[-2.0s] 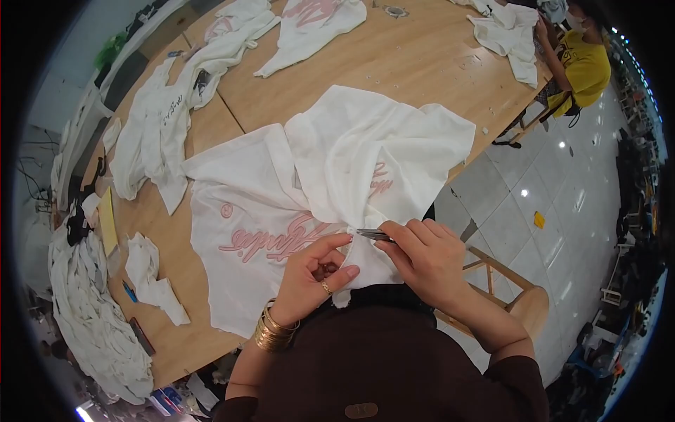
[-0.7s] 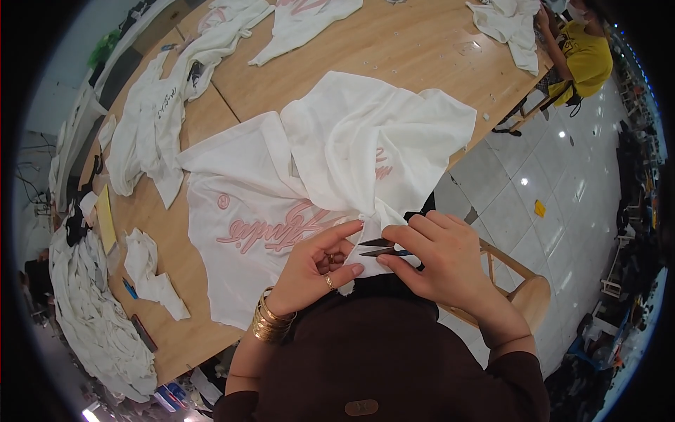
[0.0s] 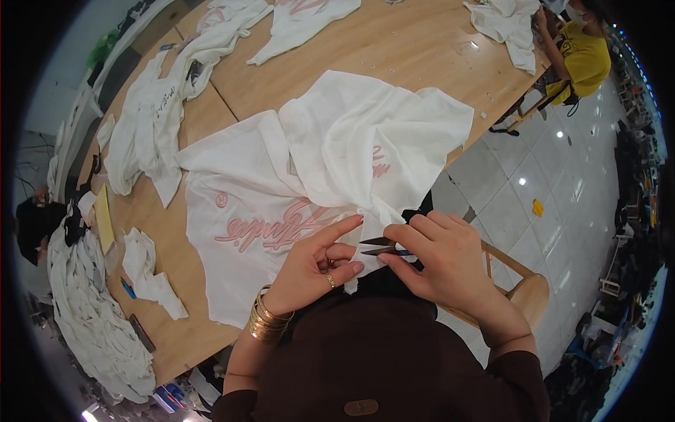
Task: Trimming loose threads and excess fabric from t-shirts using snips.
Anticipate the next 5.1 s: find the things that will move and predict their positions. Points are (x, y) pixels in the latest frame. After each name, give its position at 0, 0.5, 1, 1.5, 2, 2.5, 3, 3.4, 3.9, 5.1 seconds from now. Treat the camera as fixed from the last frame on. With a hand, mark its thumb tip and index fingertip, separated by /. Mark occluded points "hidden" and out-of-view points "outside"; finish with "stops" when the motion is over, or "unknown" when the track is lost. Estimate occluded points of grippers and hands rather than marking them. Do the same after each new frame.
white t-shirt with pink lettering: (365, 154) (365, 154) (364, 153) (364, 154) (361, 155) (363, 161) (351, 158) (349, 158) (343, 156) (351, 162)
blue-handled thread snips: (388, 247) (389, 244) (432, 231) (390, 252) (446, 200) (527, 139) (372, 226) (401, 193) (409, 183) (427, 176)
left hand: (357, 270)/(358, 217) (354, 265)/(356, 215) (351, 271)/(357, 221) (358, 268)/(363, 220) (345, 237)/(358, 216) (330, 236)/(336, 238) (329, 209)/(343, 206) (341, 236)/(331, 229) (387, 231)/(351, 189) (336, 243)/(340, 239)
right hand: (392, 255)/(397, 241) (377, 257)/(384, 238) (418, 222)/(416, 212) (388, 251)/(379, 243) (416, 207)/(413, 213) (525, 112)/(518, 128) (371, 222)/(345, 200) (385, 202)/(384, 186) (365, 191)/(384, 193) (391, 190)/(398, 201)

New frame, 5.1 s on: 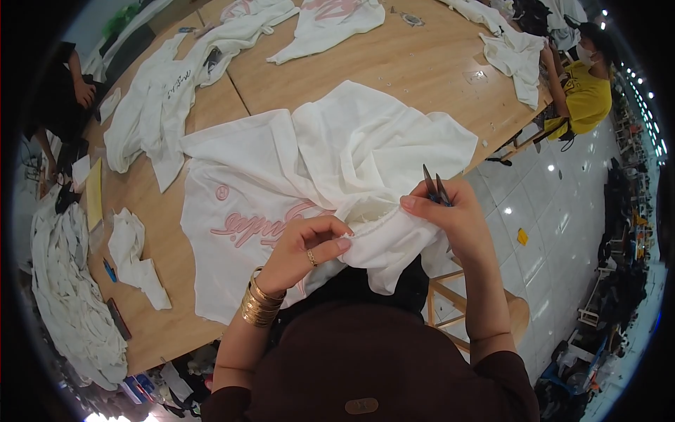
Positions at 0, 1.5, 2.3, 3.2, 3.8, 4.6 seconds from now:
blue-handled thread snips: (439, 192) (384, 234) (424, 214) (441, 203) (411, 215) (446, 208)
left hand: (345, 246)/(348, 243) (348, 227)/(355, 234) (327, 218)/(331, 226) (286, 222)/(288, 226) (275, 219)/(286, 221) (298, 212)/(311, 206)
right hand: (405, 201)/(409, 213) (382, 244)/(390, 228) (400, 221)/(403, 216) (427, 206)/(428, 202) (400, 219)/(412, 212) (429, 216)/(433, 215)

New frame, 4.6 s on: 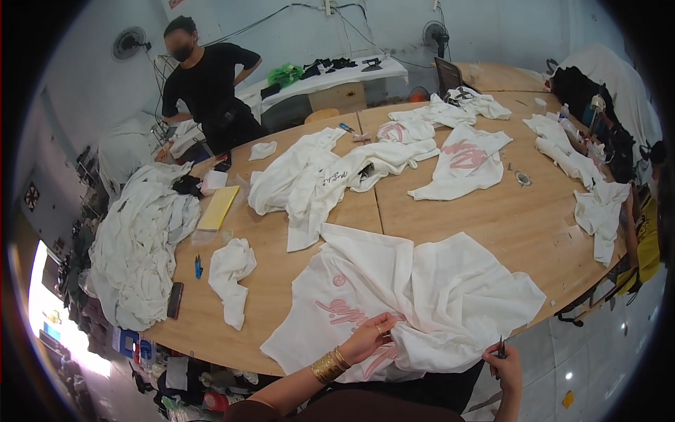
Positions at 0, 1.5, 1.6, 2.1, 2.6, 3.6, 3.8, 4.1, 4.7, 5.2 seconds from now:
blue-handled thread snips: (501, 352) (568, 369) (576, 376) (530, 365) (503, 311) (416, 405) (420, 409) (432, 409) (448, 378) (460, 373)
left hand: (392, 320)/(402, 320) (384, 317)/(384, 324) (383, 317)/(382, 324) (388, 317)/(390, 324) (402, 329)/(405, 331) (428, 366)/(435, 348) (432, 358)/(441, 346) (402, 358)/(409, 353) (410, 364)/(413, 357) (422, 366)/(426, 357)
right hand: (485, 355)/(489, 356) (576, 354)/(573, 362) (581, 363)/(578, 370) (526, 364)/(531, 348) (490, 308)/(489, 319) (419, 405)/(418, 393) (423, 410)/(423, 398) (437, 410)/(430, 396) (433, 372)/(440, 369) (436, 372)/(439, 371)

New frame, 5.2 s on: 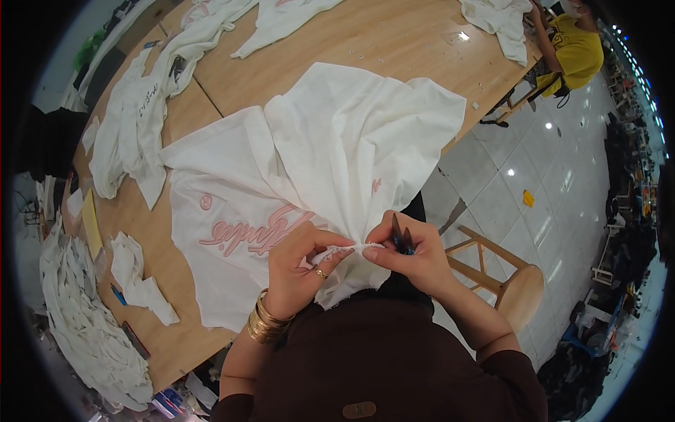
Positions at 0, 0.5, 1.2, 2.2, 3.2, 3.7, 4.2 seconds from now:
white t-shirt with pink lettering: (353, 152) (355, 152) (359, 148) (365, 150) (368, 151) stops
blue-handled thread snips: (403, 239) (413, 251) (409, 276) (416, 296) (415, 300) (427, 294) (406, 259)
left hand: (346, 252)/(343, 240) (351, 252)/(352, 240) (358, 251)/(363, 242) (367, 258)/(373, 247) (370, 260)/(374, 249) (371, 262)/(378, 248) (370, 267)/(379, 253)
right hand: (369, 253)/(373, 249) (374, 256)/(375, 245) (383, 257)/(383, 248) (396, 263)/(390, 257) (393, 263)/(391, 258) (403, 273)/(404, 256) (432, 249)/(422, 237)

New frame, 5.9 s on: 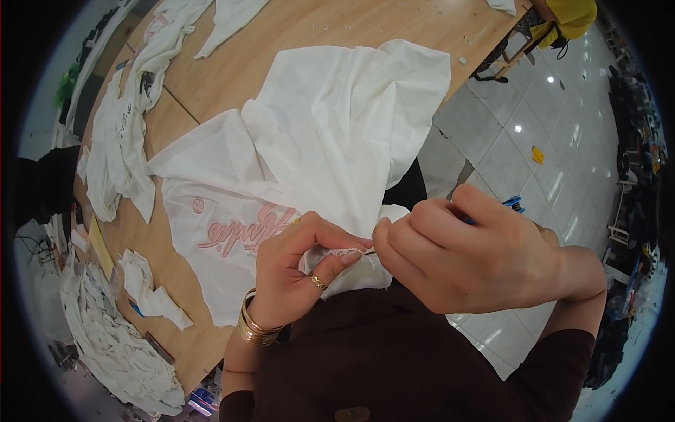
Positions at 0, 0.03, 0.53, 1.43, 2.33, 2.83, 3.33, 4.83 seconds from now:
blue-handled thread snips: (454, 223) (454, 223) (449, 232) (382, 259) (390, 291) (390, 289) (385, 287) (395, 261)
left hand: (354, 254)/(356, 244) (354, 254)/(355, 244) (351, 253)/(351, 242) (344, 248)/(346, 244) (342, 247)/(340, 240) (339, 236)/(339, 236) (344, 237)/(344, 235) (335, 255)/(330, 248)
right hand: (429, 241)/(410, 227) (430, 241)/(411, 227) (423, 244)/(416, 232) (404, 256)/(400, 240) (388, 259)/(370, 239) (380, 247)/(369, 240) (380, 244)/(371, 238) (364, 249)/(362, 228)

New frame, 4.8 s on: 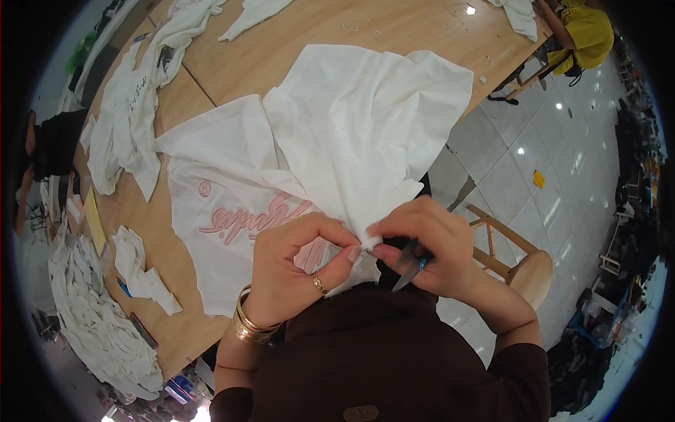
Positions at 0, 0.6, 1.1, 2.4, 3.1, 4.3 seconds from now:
blue-handled thread snips: (411, 263) (402, 261) (403, 256) (408, 238) stops
left hand: (351, 252)/(348, 244) (361, 247)/(360, 239) (365, 245)/(363, 239) (364, 250)/(363, 241) (374, 253)/(373, 246) (371, 252)/(371, 242)
right hand: (381, 249)/(384, 227) (382, 269)/(381, 277) (387, 261)/(389, 281) (422, 251)/(444, 233) (433, 252)/(453, 241) (425, 252)/(452, 247)

